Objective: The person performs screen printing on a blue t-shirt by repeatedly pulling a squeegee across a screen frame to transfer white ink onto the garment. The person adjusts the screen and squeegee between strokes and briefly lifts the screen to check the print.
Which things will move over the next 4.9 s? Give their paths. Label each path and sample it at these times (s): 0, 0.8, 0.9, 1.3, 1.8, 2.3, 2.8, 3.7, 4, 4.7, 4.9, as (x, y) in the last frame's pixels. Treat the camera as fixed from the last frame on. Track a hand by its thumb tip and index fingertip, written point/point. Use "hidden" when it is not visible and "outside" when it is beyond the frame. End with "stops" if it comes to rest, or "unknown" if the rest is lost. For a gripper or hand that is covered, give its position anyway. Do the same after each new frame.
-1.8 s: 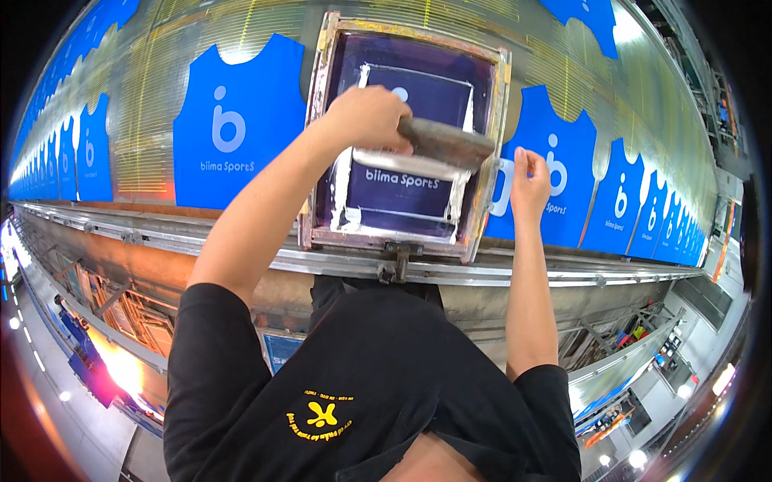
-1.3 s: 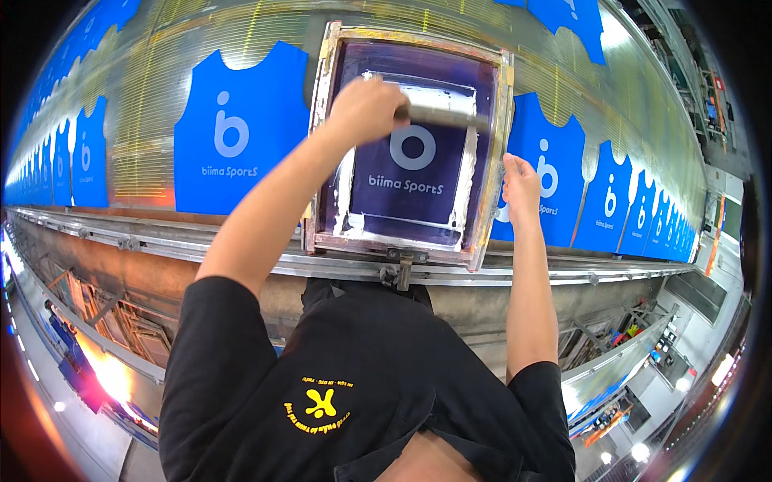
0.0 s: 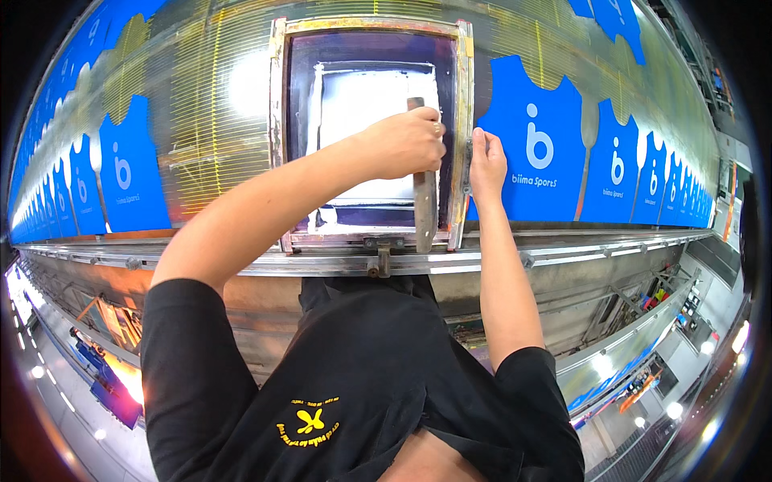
squeegee: (423, 175) (360, 144) (371, 107) (380, 76) (372, 233) (381, 63) (377, 193) (383, 197) (389, 139) (382, 215) (369, 227)
left hand: (416, 162)/(417, 166) (327, 139)/(330, 132) (343, 115)/(338, 108) (365, 90)/(354, 79) (342, 253)/(359, 231) (364, 83)/(343, 72) (355, 199)/(340, 188) (370, 220)/(349, 198) (366, 160)/(353, 136) (357, 231)/(359, 207) (339, 239)/(345, 223)
right hand: (478, 130)/(477, 134) (419, 143)/(438, 121) (397, 125)/(411, 100) (404, 89)/(421, 79) (403, 257)/(401, 238) (409, 77)/(424, 62) (403, 199)/(413, 181) (400, 212)/(423, 194) (486, 129)/(490, 132) (491, 121)/(490, 125) (502, 116)/(502, 115)

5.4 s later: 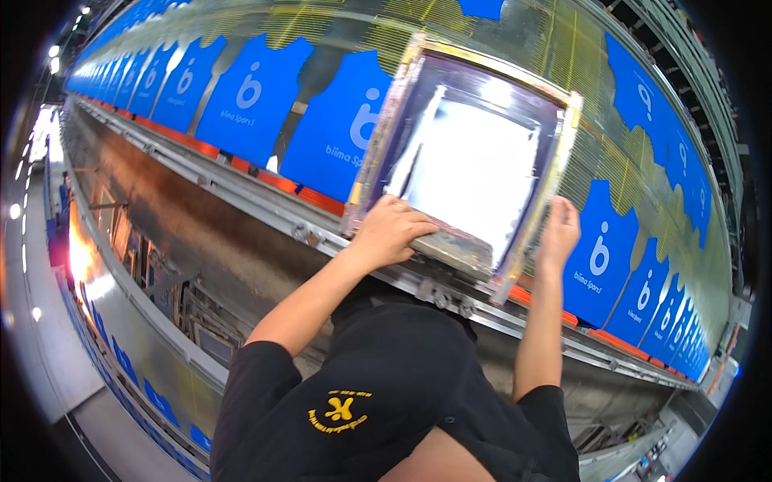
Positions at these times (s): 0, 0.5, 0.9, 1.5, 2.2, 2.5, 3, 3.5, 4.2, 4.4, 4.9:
wooden screen printing frame: (464, 166) (382, 139) (383, 144) (378, 137) (378, 137) (378, 137) (378, 137) (378, 137) (378, 137) (379, 135) (360, 132)
squeegee: (444, 245) (359, 176) (411, 84) (377, 142) (372, 147) (401, 91) (387, 115) (352, 189) (401, 108) (411, 83) (341, 207)
left hand: (405, 244)/(432, 227) (324, 176)/(345, 160) (386, 84)/(391, 76) (353, 142)/(354, 134) (348, 153)/(345, 138) (383, 99)/(380, 87) (366, 123)/(361, 109) (331, 188)/(332, 173) (378, 113)/(381, 97) (393, 89)/(394, 76) (315, 218)/(329, 192)
right hand: (556, 197)/(556, 197) (458, 168)/(463, 174) (458, 168)/(466, 176) (394, 160)/(405, 147) (389, 167)/(405, 153) (416, 109)/(433, 104) (397, 132)/(420, 127) (372, 205)/(383, 188) (477, 173)/(486, 181) (468, 176)/(471, 182) (480, 152)/(486, 156)

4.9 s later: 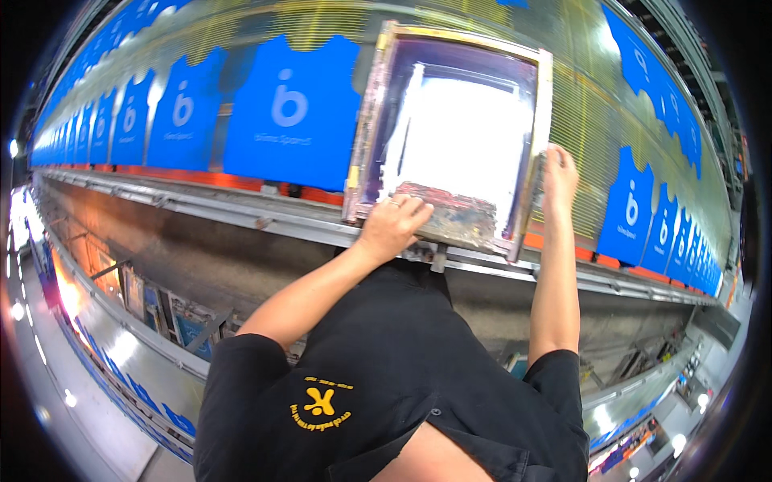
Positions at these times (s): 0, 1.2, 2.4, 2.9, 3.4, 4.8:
wooden screen printing frame: (449, 140) (295, 105) (295, 105) (295, 105) (295, 105) (307, 110)
squeegee: (442, 217) (323, 56) (306, 68) (283, 165) (314, 54) (316, 59)
left hand: (412, 233)/(430, 206) (297, 63)/(299, 56) (288, 82)/(283, 73) (265, 164)/(263, 153) (299, 69)/(290, 61) (297, 71)/(301, 61)
right hand: (550, 145)/(550, 146) (366, 75)/(390, 64) (323, 78)/(340, 68) (310, 170)/(309, 153) (327, 66)/(347, 59) (392, 112)/(398, 119)

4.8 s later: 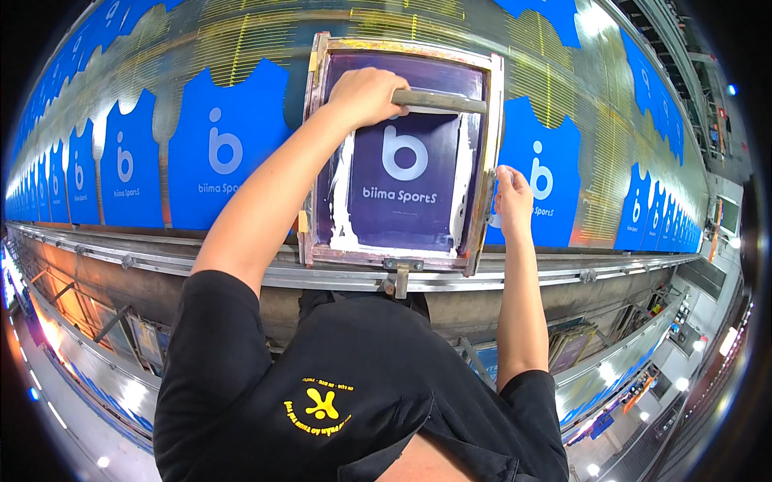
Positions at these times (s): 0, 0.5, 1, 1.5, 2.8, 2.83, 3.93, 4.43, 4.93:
wooden screen printing frame: (402, 154) (389, 164) (232, 151) (239, 148) (218, 153) stops
squeegee: (425, 101) (393, 249) (237, 233) (241, 89) (228, 129) (231, 114) (235, 138) (218, 206) (236, 112)
left hand: (402, 114)/(402, 99) (358, 259)/(372, 238) (214, 245)/(222, 224) (222, 101)/(223, 91) (216, 154)/(208, 137) (217, 129)/(211, 112) (221, 148)/(214, 137) (212, 224)/(198, 207) (221, 127)/(218, 110)
right hand: (500, 167)/(496, 168) (504, 154)/(502, 151) (334, 147)/(339, 144) (320, 151)/(338, 148) (248, 149)/(261, 134) (250, 123)/(267, 110) (254, 144)/(261, 134) (227, 219)/(247, 205) (343, 135)/(359, 139)

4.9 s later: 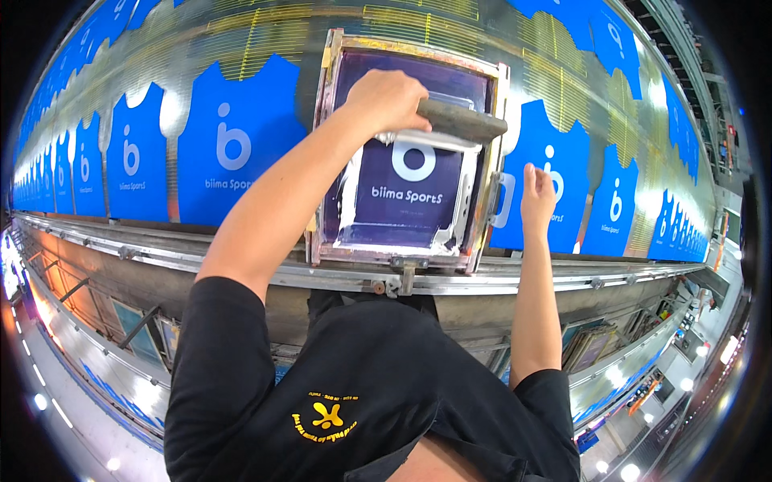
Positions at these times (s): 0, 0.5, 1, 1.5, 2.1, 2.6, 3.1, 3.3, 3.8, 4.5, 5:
wooden screen printing frame: (408, 152) (412, 160) (342, 147) (248, 144) stops
squeegee: (443, 120) (421, 163) (349, 240) (232, 211) (249, 78) (239, 223) (235, 146) (244, 74) (235, 193) (238, 226) (248, 203)
left hand: (422, 131)/(409, 110) (390, 175)/(401, 157) (313, 248)/(326, 226) (205, 220)/(212, 203) (231, 90)/(226, 82) (217, 228)/(222, 211) (221, 160)/(214, 147) (231, 89)/(224, 79) (223, 204)/(212, 192) (225, 231)/(218, 220) (236, 221)/(229, 198)
right hand: (527, 165)/(528, 169) (513, 164)/(511, 164) (462, 146)/(462, 145) (334, 150)/(347, 147) (263, 79)/(283, 58) (264, 239)/(256, 223) (249, 157)/(261, 141) (259, 77)/(277, 63) (254, 204)/(260, 189) (261, 231)/(260, 220) (262, 202)/(293, 194)

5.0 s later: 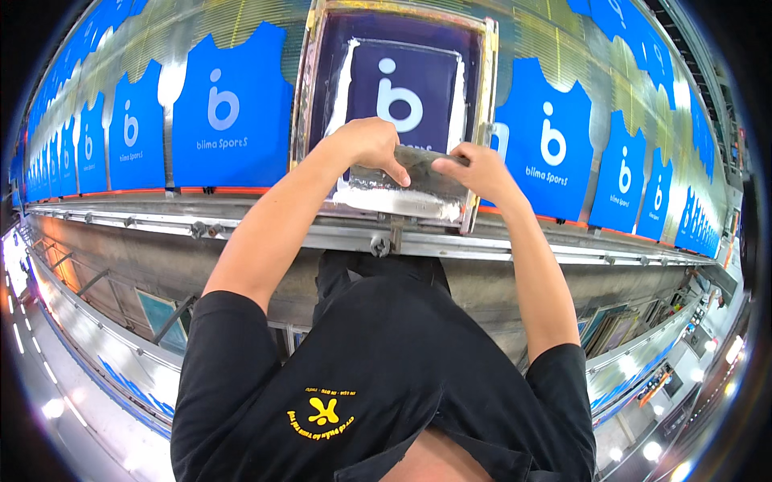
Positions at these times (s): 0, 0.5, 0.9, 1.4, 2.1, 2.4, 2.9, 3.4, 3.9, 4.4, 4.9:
wooden screen printing frame: (394, 111) (402, 112) (398, 110) (284, 94) (262, 111) (236, 110) stops
squeegee: (410, 169) (422, 43) (400, 184) (274, 183) (241, 47) (237, 43) (229, 184) (225, 115) (226, 137) (232, 40) (216, 166)
left hand: (403, 187)/(381, 163) (401, 52)/(396, 39) (369, 204)/(381, 177) (246, 198)/(252, 174) (222, 58)/(223, 52) (226, 56)/(219, 48) (211, 197)/(213, 178) (213, 129)/(206, 119) (210, 146)/(208, 138) (219, 53)/(212, 48) (209, 179)/(197, 169)
right hand: (436, 168)/(453, 165) (501, 123)/(498, 128) (509, 110)/(506, 115) (384, 94)/(387, 96) (318, 103)/(336, 106) (245, 49)/(261, 28) (251, 195)/(244, 178) (240, 122)/(246, 103) (246, 144)/(244, 129) (241, 46)/(259, 32) (227, 179)/(238, 165)

